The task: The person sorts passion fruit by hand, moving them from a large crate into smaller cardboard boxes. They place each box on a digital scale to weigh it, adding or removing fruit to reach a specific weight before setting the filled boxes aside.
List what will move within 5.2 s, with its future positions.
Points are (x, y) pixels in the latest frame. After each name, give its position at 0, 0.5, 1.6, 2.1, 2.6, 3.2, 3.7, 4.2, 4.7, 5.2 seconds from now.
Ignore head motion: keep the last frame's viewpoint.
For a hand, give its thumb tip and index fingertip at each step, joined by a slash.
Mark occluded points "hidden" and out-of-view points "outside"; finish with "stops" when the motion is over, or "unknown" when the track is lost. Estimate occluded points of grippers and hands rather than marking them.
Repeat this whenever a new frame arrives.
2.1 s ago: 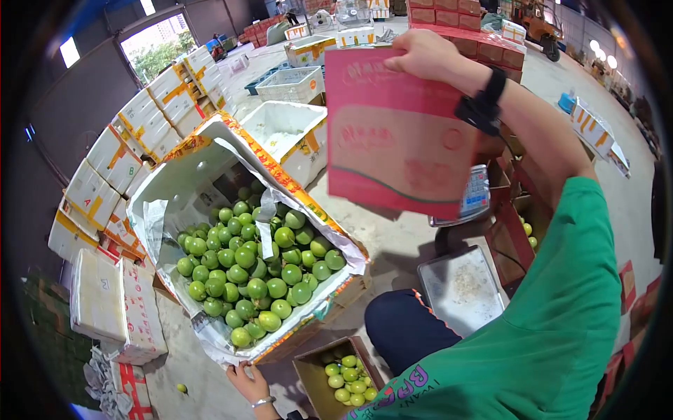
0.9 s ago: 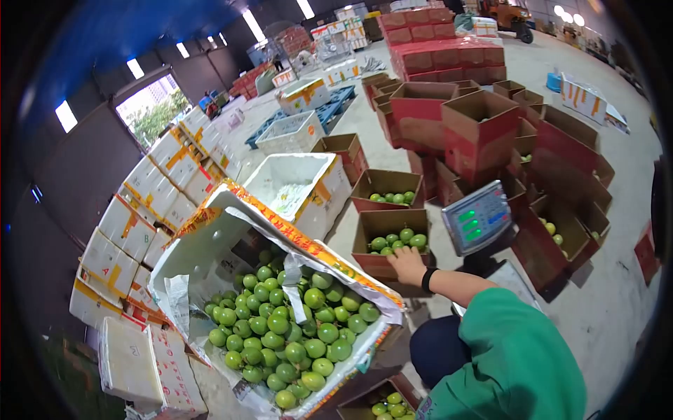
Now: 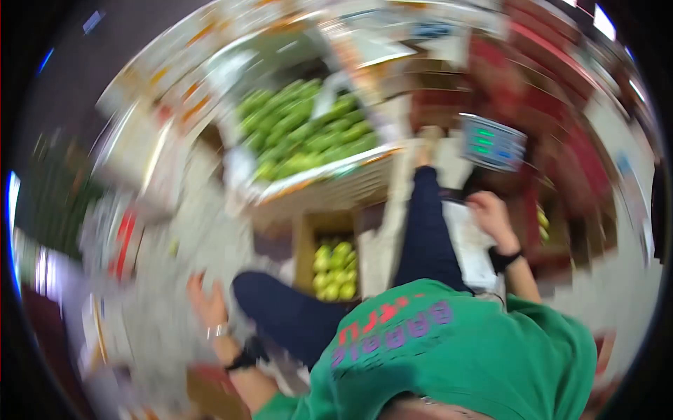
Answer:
red cardboard fruit box: (329, 257) (329, 257) (336, 263) (345, 246) (362, 255) (367, 245) (373, 223) (380, 217) (372, 235) (378, 224)
red cardboard fruit box: hidden (221, 409) (230, 373) (240, 272) (292, 278) (299, 272) (317, 249) stops
red cardboard fruit box: (219, 393) (219, 393) (219, 393) (219, 393) (219, 393) outside (229, 269) (270, 260) (263, 257) (263, 257)
left hand: (215, 283)/(202, 273) (260, 410)/outside (202, 371)/(203, 371) (277, 295)/(274, 293) outside outside (247, 281)/(239, 280) (304, 254)/(296, 256) outside outside
right hand: (475, 204)/(473, 201) (278, 224)/(273, 224) (366, 279)/(362, 279) (375, 254)/(372, 254) (340, 254)/(350, 253) (326, 272)/(331, 268) (332, 251)/(336, 246) (350, 245)/(361, 245) (339, 232)/(342, 232) (328, 258)/(329, 257)

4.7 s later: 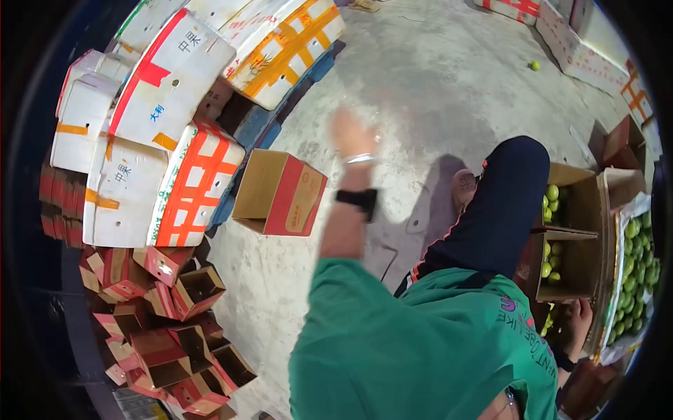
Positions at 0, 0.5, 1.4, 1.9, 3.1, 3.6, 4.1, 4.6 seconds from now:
red cardboard fruit box: (279, 193) (309, 181) (566, 133) (581, 154) stops
white foam crate with orange tape: (631, 273) (631, 273) (631, 273) (631, 273) hidden hidden hidden (648, 283)
left hand: (375, 128)/(356, 115) (332, 178)/(331, 176) (569, 154)/(564, 150) (619, 158)/(618, 144) unknown

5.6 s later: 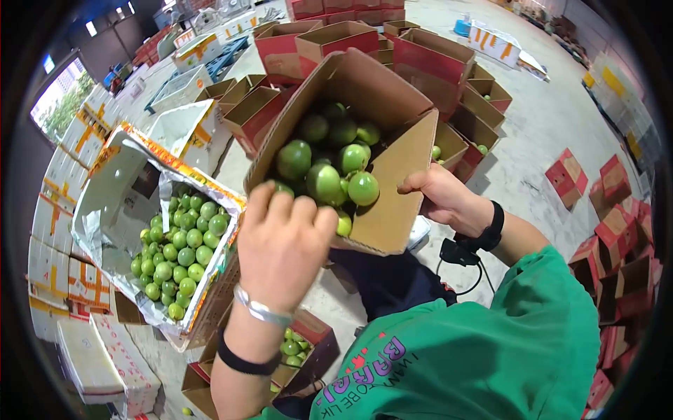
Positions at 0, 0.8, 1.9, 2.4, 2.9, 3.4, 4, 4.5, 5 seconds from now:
red cardboard fruit box: (345, 152) (382, 194) stops
red cardboard fruit box: (294, 352) (294, 352) (275, 325) (286, 302) (284, 303) (284, 305) (279, 303) stops
red cardboard fruit box: (216, 362) (216, 362) (241, 371) (245, 347) (247, 347) (247, 349) (237, 345) stops
handful of green passion fruit: hidden hidden hidden hidden (376, 212) (368, 215) (274, 297) hidden hidden
green passion fruit: hidden hidden hidden hidden hidden hidden hidden (352, 202) (290, 215)
left hand: (315, 224)/(313, 229) (250, 244)/(244, 220) (268, 357)/(263, 353) (281, 331)/(276, 326) (284, 334)/(274, 326) (285, 335)/(275, 327) (251, 317)/(261, 312) (277, 310)/(273, 305) (247, 300)/(249, 281)
right hand: (399, 184)/(387, 174) (453, 145)/(452, 147) (372, 222)/(377, 223) (373, 219)/(370, 217) (373, 219)/(381, 218) (362, 223)/(367, 223) (298, 282)/(279, 262) (350, 216)/(353, 191) (309, 219)/(312, 195)

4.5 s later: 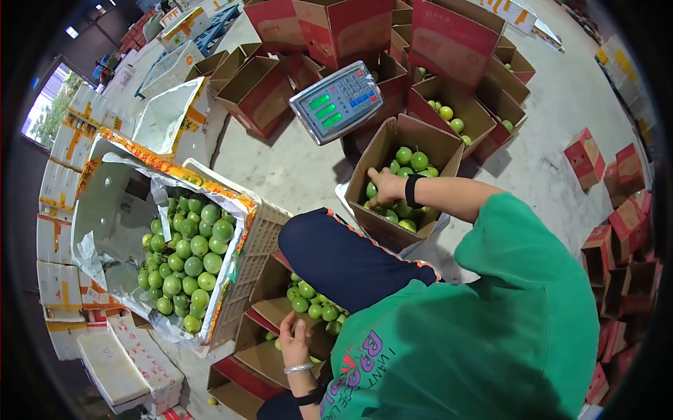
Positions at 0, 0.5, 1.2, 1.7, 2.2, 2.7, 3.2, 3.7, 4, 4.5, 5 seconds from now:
red cardboard fruit box: (405, 184) (405, 184) (405, 184) (430, 195) (284, 21) (231, 62) (235, 55) (238, 47) stops
red cardboard fruit box: (294, 299) (294, 299) (294, 299) (294, 299) (294, 299) (294, 299) (294, 299) (288, 292) (320, 287) (393, 179) (390, 172)
green passion fruit: (373, 191) (312, 246) hidden hidden hidden hidden hidden hidden hidden hidden hidden
left hand: (299, 321)/(294, 313) (271, 339)/(269, 310) (300, 318)/(281, 303) (284, 331)/(271, 322) (229, 267)/(202, 259) (232, 257)/(212, 256) (240, 269)/(214, 257) (326, 332)/(326, 328) (312, 340)/(312, 333) (285, 348)/(266, 336) (204, 312)/(178, 310)
right hand: (372, 208)/(373, 177) (337, 251)/(339, 219) (453, 207)/(438, 195) (423, 186)/(440, 174) outside (208, 45)/(214, 40) (169, 208)/(173, 198) (314, 276)/(316, 276) (363, 263)/(361, 264) (389, 193)/(387, 191) (210, 284)/(185, 249)

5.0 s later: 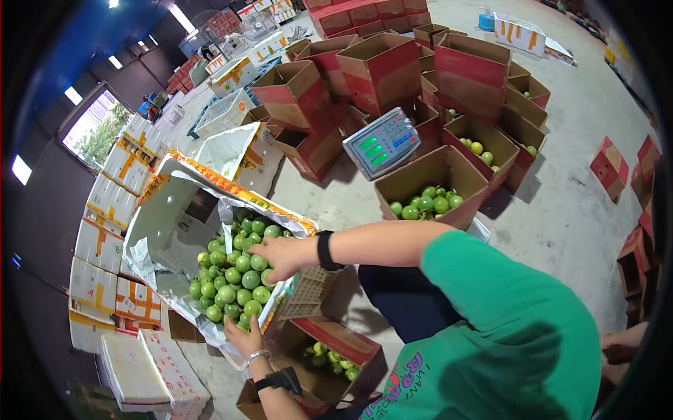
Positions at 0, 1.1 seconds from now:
left hand: (256, 319)/(229, 314) (263, 303)/(245, 303)
right hand: (273, 281)/(253, 251) (278, 259)/(276, 248)

